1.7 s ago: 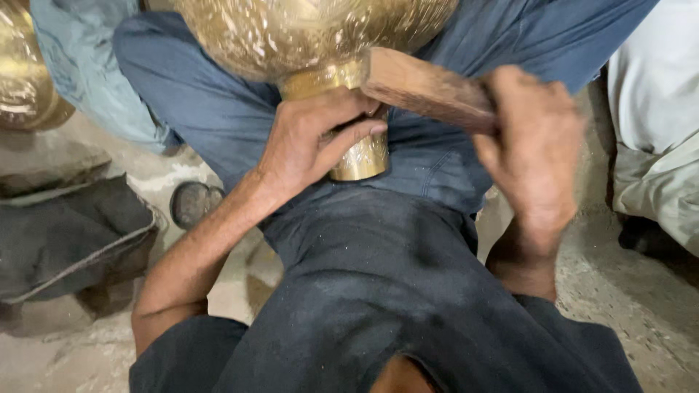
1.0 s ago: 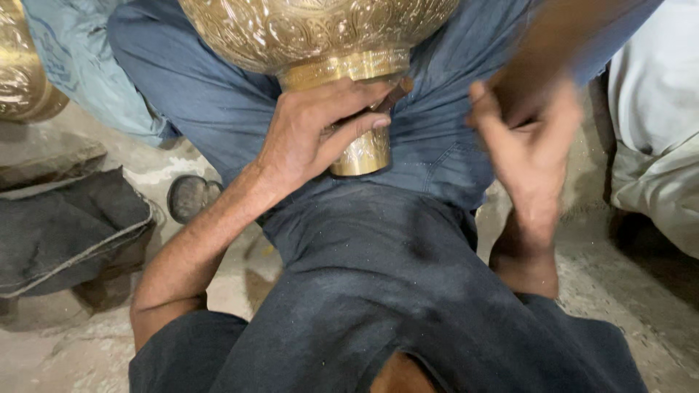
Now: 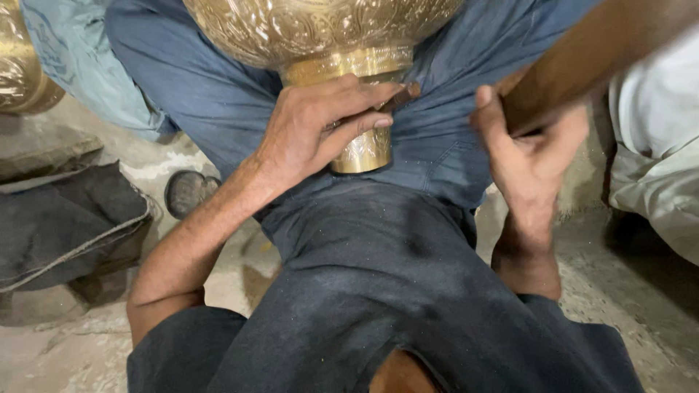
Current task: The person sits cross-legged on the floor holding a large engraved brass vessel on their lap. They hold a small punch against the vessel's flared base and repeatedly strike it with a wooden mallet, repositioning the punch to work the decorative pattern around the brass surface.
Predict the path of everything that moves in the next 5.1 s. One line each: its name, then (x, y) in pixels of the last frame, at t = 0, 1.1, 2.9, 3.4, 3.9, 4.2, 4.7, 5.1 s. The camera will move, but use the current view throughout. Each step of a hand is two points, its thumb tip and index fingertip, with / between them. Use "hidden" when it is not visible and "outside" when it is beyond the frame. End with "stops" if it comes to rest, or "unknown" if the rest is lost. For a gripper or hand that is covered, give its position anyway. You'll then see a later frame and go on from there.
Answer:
wooden mallet stick: (579, 60) (489, 94) (441, 44) (447, 39) (438, 55) (450, 40) (440, 74) (433, 72)
small metal punch: (399, 98) (399, 109) (349, 120) (353, 122) (352, 124) (352, 119) (352, 134) (356, 129)
large engraved brass vessel: (328, 33) (328, 33) (303, 34) (292, 35) (306, 28) (296, 30) (325, 31) (324, 33)
left hand: (384, 128)/(393, 86) (379, 132)/(394, 100) (364, 136)/(345, 119) (367, 138)/(348, 122) (366, 139)/(346, 119) (367, 140)/(350, 120) stops
right hand: (480, 109)/(515, 81) (473, 115)/(494, 110) (496, 75)/(512, 43) (481, 80)/(488, 27) (492, 72)/(512, 37) (499, 65)/(502, 49) (486, 68)/(501, 50) (482, 74)/(496, 40)

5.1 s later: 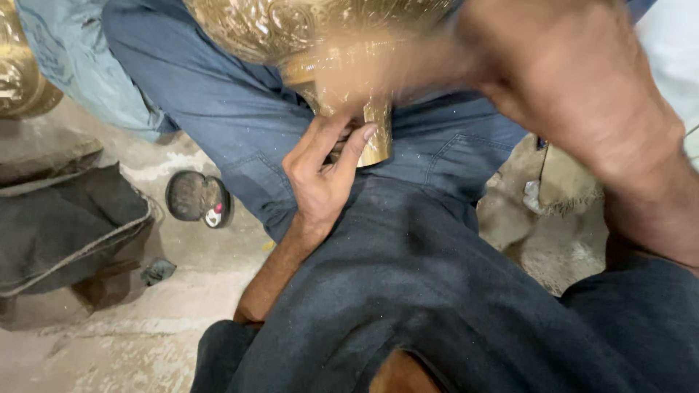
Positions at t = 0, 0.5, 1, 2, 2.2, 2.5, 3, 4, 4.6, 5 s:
wooden mallet stick: (431, 60) (438, 69) (438, 77) (418, 41) (411, 67) (422, 45) (413, 75) (422, 73) (412, 91) (408, 99)
small metal punch: (356, 120) (357, 120) (352, 119) (344, 117) (344, 135) (345, 117) (348, 120) (352, 126) (346, 111) (349, 115)
large engraved brass vessel: (322, 24) (322, 28) (320, 25) (268, 29) (314, 26) (265, 29) (320, 27) (321, 44) (367, 110) (371, 138)
left hand: (369, 131)/(352, 110) (368, 132)/(353, 114) (366, 133)/(353, 115) (361, 136)/(341, 121) (362, 138)/(342, 123) (361, 135)/(341, 120) (363, 136)/(344, 118) (364, 135)/(346, 116) (361, 132)/(342, 112) (364, 131)/(348, 114)
right hand: (481, 61)/(494, 26) (475, 68)/(474, 24) (479, 73)/(478, 35) (461, 72)/(456, 16) (462, 58)/(458, 12) (460, 65)/(472, 24) (471, 62)/(469, 19) (471, 68)/(479, 41) (488, 97)/(495, 88) (490, 95)/(498, 91)

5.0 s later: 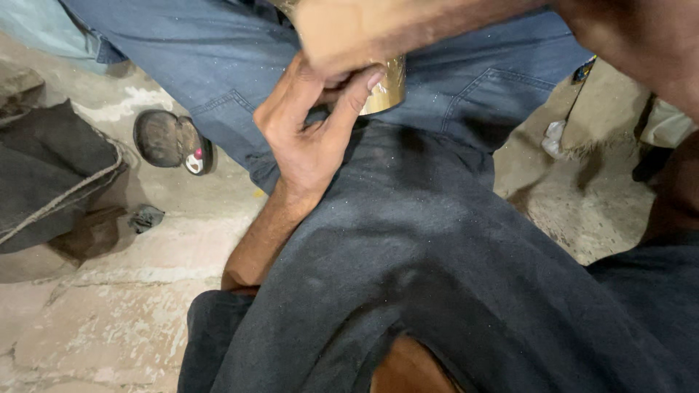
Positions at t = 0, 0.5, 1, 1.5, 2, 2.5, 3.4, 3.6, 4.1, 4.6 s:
wooden mallet stick: (431, 20) (439, 3) outside outside outside outside outside outside outside outside
small metal punch: (353, 52) (357, 59) (356, 63) (359, 41) (363, 54) (381, 59) (379, 45) (380, 49) (382, 59) (385, 66)
large engraved brass vessel: (384, 87) (385, 73) (389, 71) outside outside outside outside outside outside outside
left hand: (375, 76)/(352, 51) (373, 74)/(347, 40) (376, 76)/(353, 47) (378, 78)/(352, 41) (376, 77)/(352, 48) (400, 76)/(372, 53) (399, 76)/(373, 44) (399, 76)/(383, 57) (396, 74)/(372, 45) (401, 75)/(379, 52)
right hand: (552, 16)/(562, 9) (553, 6)/(564, 6) (561, 7)/outside (560, 2)/outside (564, 2)/outside outside outside outside outside (574, 1)/outside

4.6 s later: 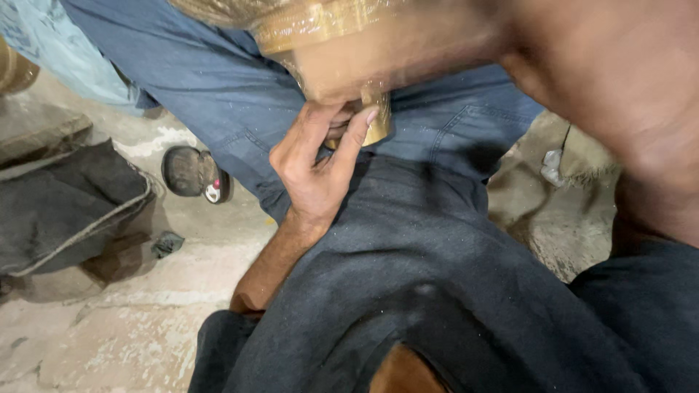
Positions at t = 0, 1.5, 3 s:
wooden mallet stick: (431, 44) (436, 24) (439, 48)
large engraved brass vessel: (300, 16) (281, 17) (298, 16)
right hand: (510, 49)/(516, 12) (514, 24)/(526, 5) (499, 55)/(499, 4)

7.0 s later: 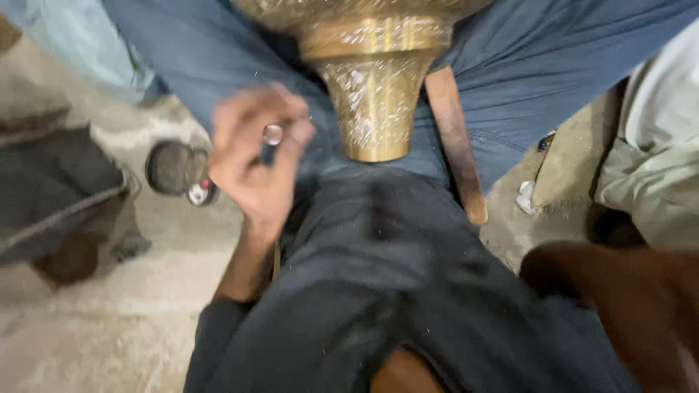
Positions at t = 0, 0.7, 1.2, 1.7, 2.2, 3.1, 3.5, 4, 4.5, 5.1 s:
wooden mallet stick: (457, 142) (556, 74) (477, 49) (498, 72) (495, 53) (510, 70) (509, 56) (604, 52) (612, 51) (486, 88)
small metal punch: (270, 143) (407, 107) (413, 103) (405, 110) (418, 104) (421, 105) (424, 101) (428, 102) (426, 102) (434, 105)
large engraved brass vessel: (366, 27) (376, 10) (358, 11) (375, 7) (377, 5) (378, 10) (378, 9) (381, 14) (377, 12) (378, 7)
left hand: (302, 115)/(290, 102) (405, 132)/(398, 95) (410, 134)/(404, 93) (414, 131)/(410, 99) (413, 130)/(410, 92) (415, 131)/(412, 96) (414, 131)/(414, 97) (415, 132)/(416, 97) stops

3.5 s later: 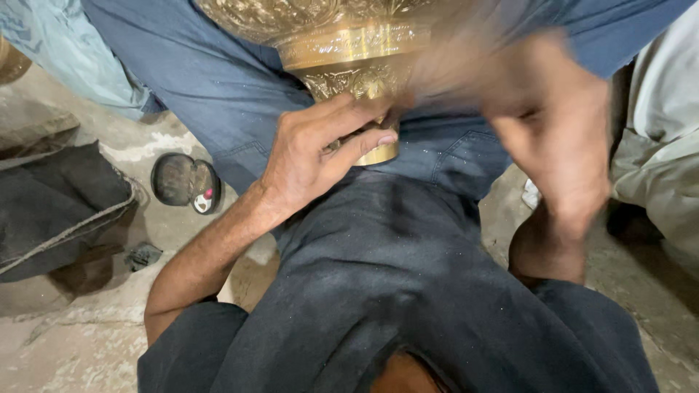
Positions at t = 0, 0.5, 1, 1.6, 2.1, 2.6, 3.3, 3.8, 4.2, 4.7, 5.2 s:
wooden mallet stick: (481, 60) (577, 52) (581, 51) (459, 95) (497, 107) (520, 72) (498, 91) (479, 86) (520, 71) (505, 81) (504, 88)
small metal punch: (394, 111) (398, 112) (397, 112) (404, 115) (410, 119) (435, 107) (436, 110) (430, 113) (439, 102) (438, 107) (433, 111)
large engraved brass vessel: (336, 24) (340, 29) (337, 27) (337, 22) (380, 7) (385, 9) (382, 10) (381, 11) (375, 14) (376, 17) (371, 21)
left hand: (386, 141)/(383, 108) (388, 143)/(386, 108) (385, 141)/(384, 110) (386, 142)/(388, 110) (410, 143)/(415, 113) (428, 138)/(426, 102) (431, 135)/(429, 100) (433, 134)/(432, 100) (427, 135)/(429, 98) stops
right hand: (494, 98)/(517, 81) (487, 97)/(512, 91) (492, 98)/(523, 76) (496, 104)/(518, 86) (526, 126)/(553, 101) (533, 112)/(569, 72) (524, 96)/(552, 85) (519, 102)/(533, 97) (515, 102)/(533, 99) (518, 106)/(528, 102) (508, 115)/(545, 92)

